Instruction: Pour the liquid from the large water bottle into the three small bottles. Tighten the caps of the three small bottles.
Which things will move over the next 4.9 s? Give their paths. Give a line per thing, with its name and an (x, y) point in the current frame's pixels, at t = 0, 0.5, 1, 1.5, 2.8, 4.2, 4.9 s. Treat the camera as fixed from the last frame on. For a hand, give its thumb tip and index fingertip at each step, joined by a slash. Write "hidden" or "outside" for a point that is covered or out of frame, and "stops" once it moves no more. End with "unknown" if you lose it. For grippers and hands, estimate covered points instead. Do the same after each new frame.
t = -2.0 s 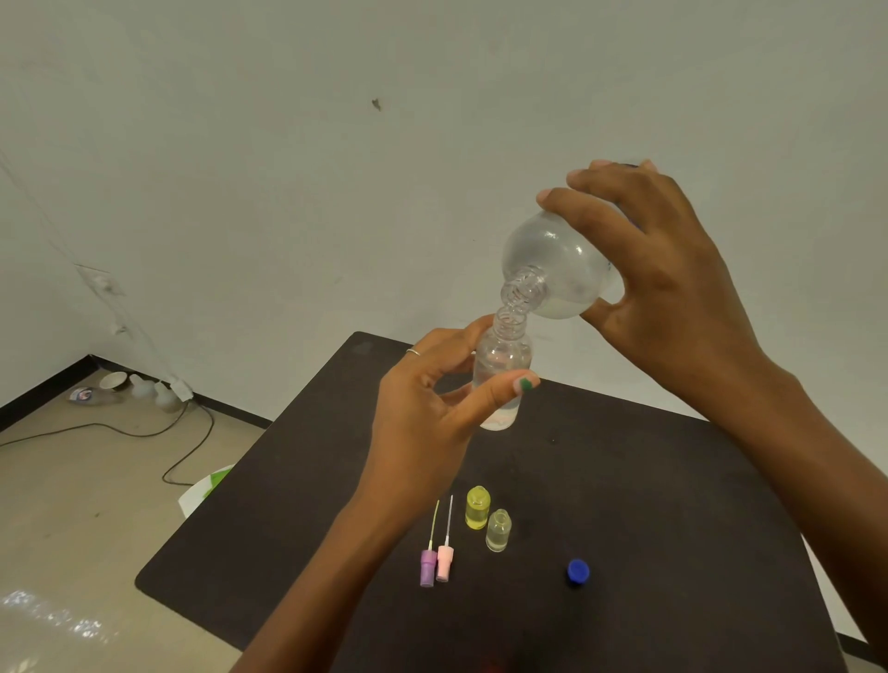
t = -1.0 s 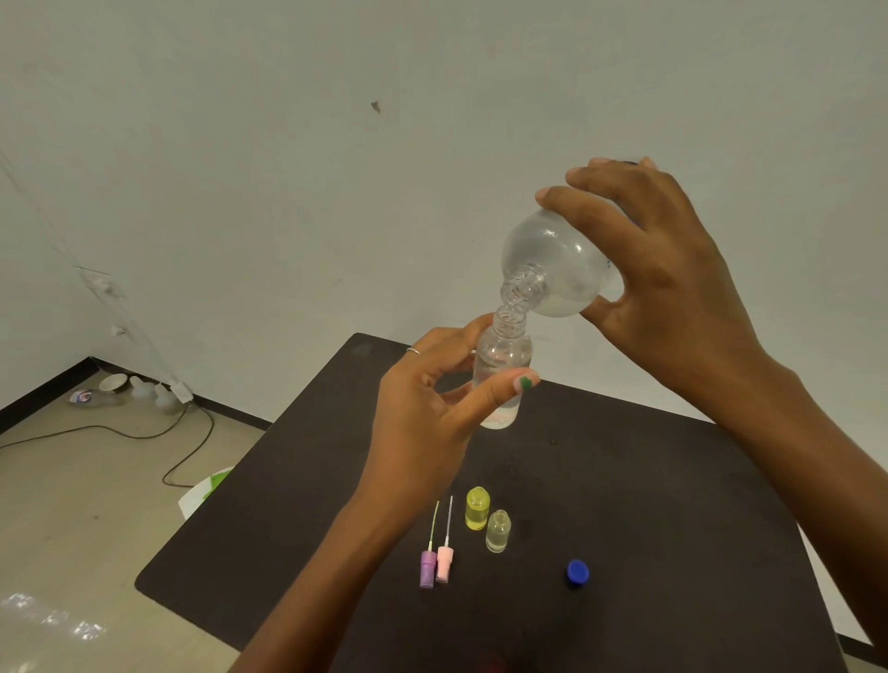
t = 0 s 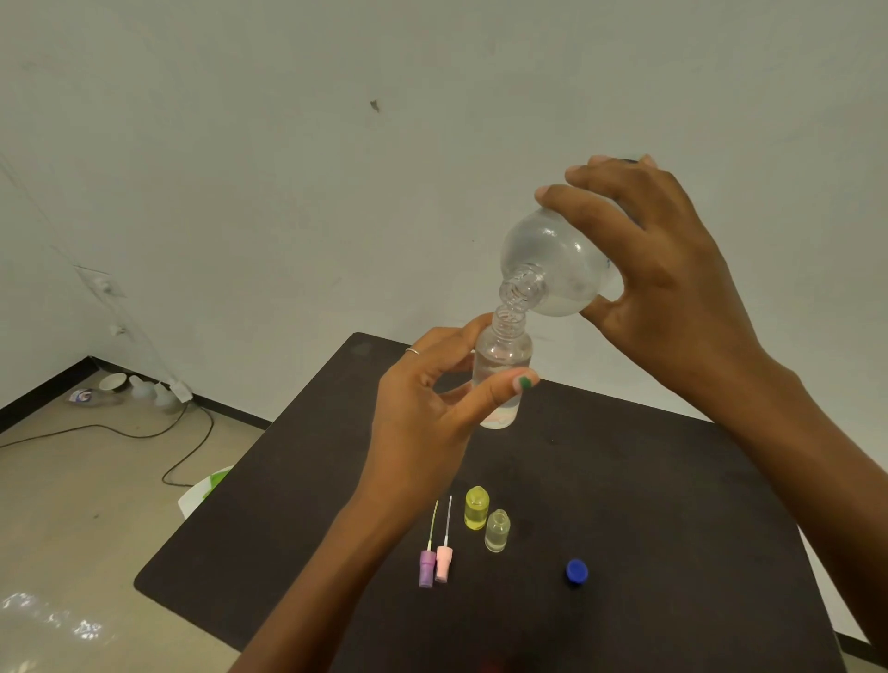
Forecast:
large clear water bottle: (559, 260) (558, 258) (559, 258) (560, 257) (556, 295) (545, 482) (521, 474)
small clear bottle: (502, 366) (500, 365) (501, 365) (501, 365) (500, 372) (456, 400) (408, 409)
blue spray cap: hidden hidden hidden hidden hidden (368, 502) (334, 515)
left hand: (525, 370)/(512, 316) (521, 370)/(511, 317) (521, 368)/(513, 316) (523, 369)/(514, 319) (522, 376)/(515, 327) (469, 404)/(454, 364) (421, 415)/(405, 375)
right hand: (562, 283)/(552, 195) (563, 281)/(550, 196) (563, 282)/(551, 194) (564, 280)/(551, 191) (528, 333)/(551, 245) (520, 496)/(553, 456) (542, 433)/(557, 409)

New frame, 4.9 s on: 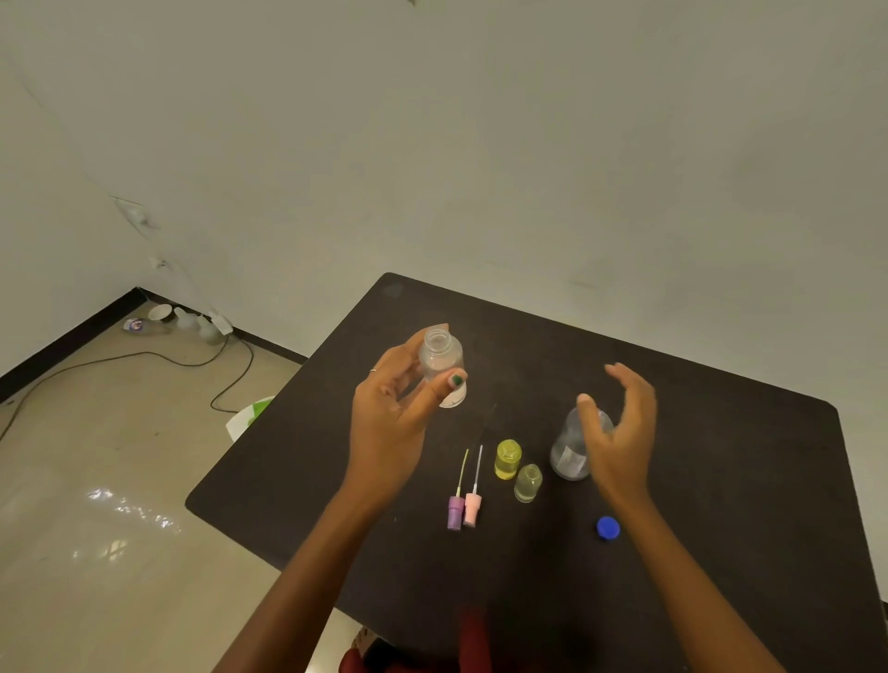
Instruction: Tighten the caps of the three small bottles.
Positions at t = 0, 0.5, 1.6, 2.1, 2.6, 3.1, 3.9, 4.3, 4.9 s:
small clear bottle: (443, 366) (329, 355) (284, 305) (260, 311) (239, 318) (255, 333) (261, 336) (268, 336) (273, 339)
blue spray cap: (363, 470) (344, 473) (246, 264) outside outside outside outside outside outside
left hand: (458, 374)/(441, 328) (346, 358)/(330, 315) (295, 309)/(284, 266) (281, 311)/(259, 268) (266, 319)/(240, 274) (270, 327)/(273, 288) (273, 331)/(279, 294) (279, 330)/(286, 293) (285, 336)/(292, 300)
right hand: (587, 394)/(606, 368) (389, 474)/(373, 468) (369, 294)/(365, 277) (171, 144)/(187, 74) (206, 254)/(205, 204) (220, 290)/(215, 241) (209, 291)/(219, 246) (216, 292)/(234, 233) (227, 299)/(223, 256)

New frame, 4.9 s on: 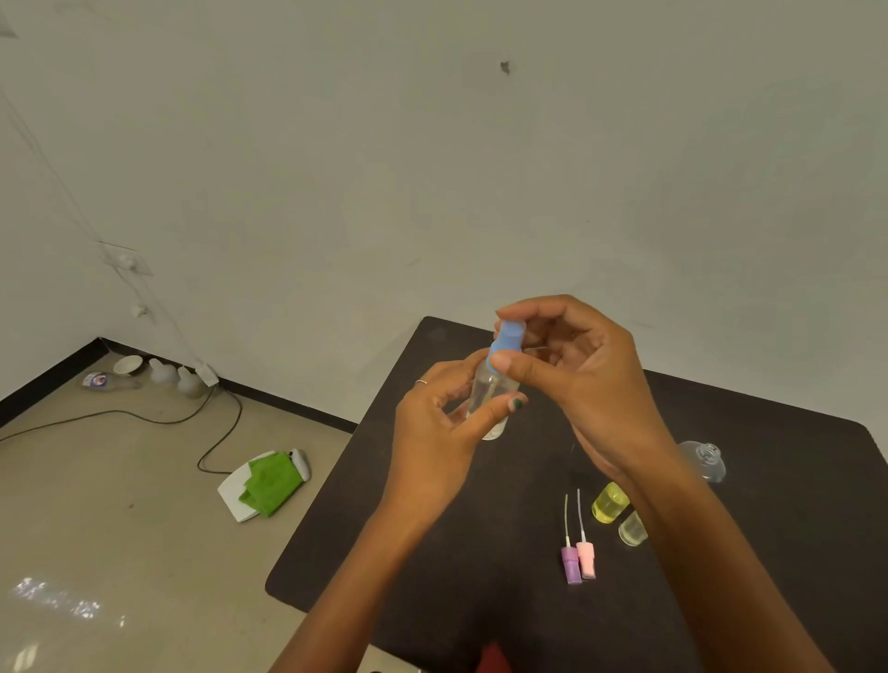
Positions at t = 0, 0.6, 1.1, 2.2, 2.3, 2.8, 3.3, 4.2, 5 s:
small clear bottle: (493, 395) (490, 397) (486, 397) (500, 417) (499, 414) (494, 409) (490, 411) (484, 486) (484, 487)
blue spray cap: (506, 346) (503, 349) (497, 349) (512, 361) (512, 358) (503, 358) (503, 372) (490, 463) (489, 465)
left hand: (517, 391)/(505, 353) (515, 392)/(507, 350) (510, 393)/(500, 351) (526, 412)/(527, 382) (527, 411)/(526, 385) (512, 407)/(511, 370) (507, 403)/(502, 364) (501, 509)/(486, 458) (499, 516)/(467, 466)
right hand: (492, 356)/(500, 313) (501, 361)/(509, 321) (489, 367)/(502, 324) (499, 382)/(480, 342) (497, 379)/(482, 344) (488, 376)/(475, 340) (485, 387)/(491, 350) (485, 477)/(486, 459) (526, 482)/(528, 459)

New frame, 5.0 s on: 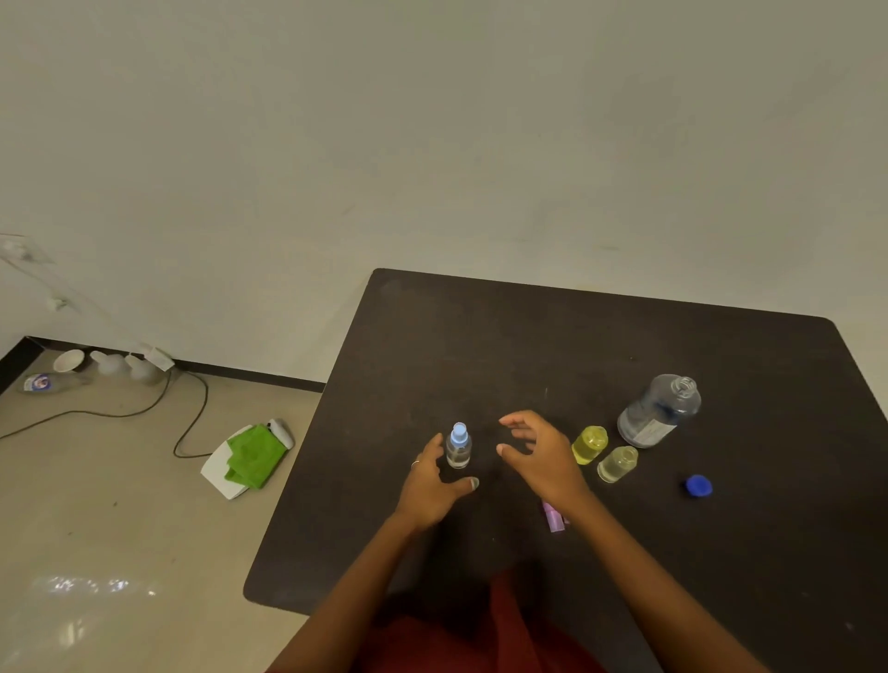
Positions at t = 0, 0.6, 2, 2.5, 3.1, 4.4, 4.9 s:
pink spray cap: (568, 505) (568, 505) (643, 493) (682, 458) (692, 436) (642, 457) (690, 388)
purple spray cap: (554, 518) (554, 518) (567, 517) (584, 519) (602, 515) (602, 515) hidden
small pale yellowish bottle: (617, 463) (617, 463) (617, 463) (617, 463) (617, 463) (618, 474) (672, 427)
left hand: (476, 483)/(438, 434) (533, 517)/(506, 491) (584, 518)/(548, 478) (600, 522)/(546, 472) (616, 503)/(570, 456) (639, 478)/(628, 460) (694, 435)/(674, 409)
right hand: (499, 446)/(499, 422) (594, 496)/(592, 484) (639, 489)/(651, 500) (677, 462)/(685, 458) (705, 430)/(686, 420) (649, 451)/(635, 446) (691, 408)/(677, 387)

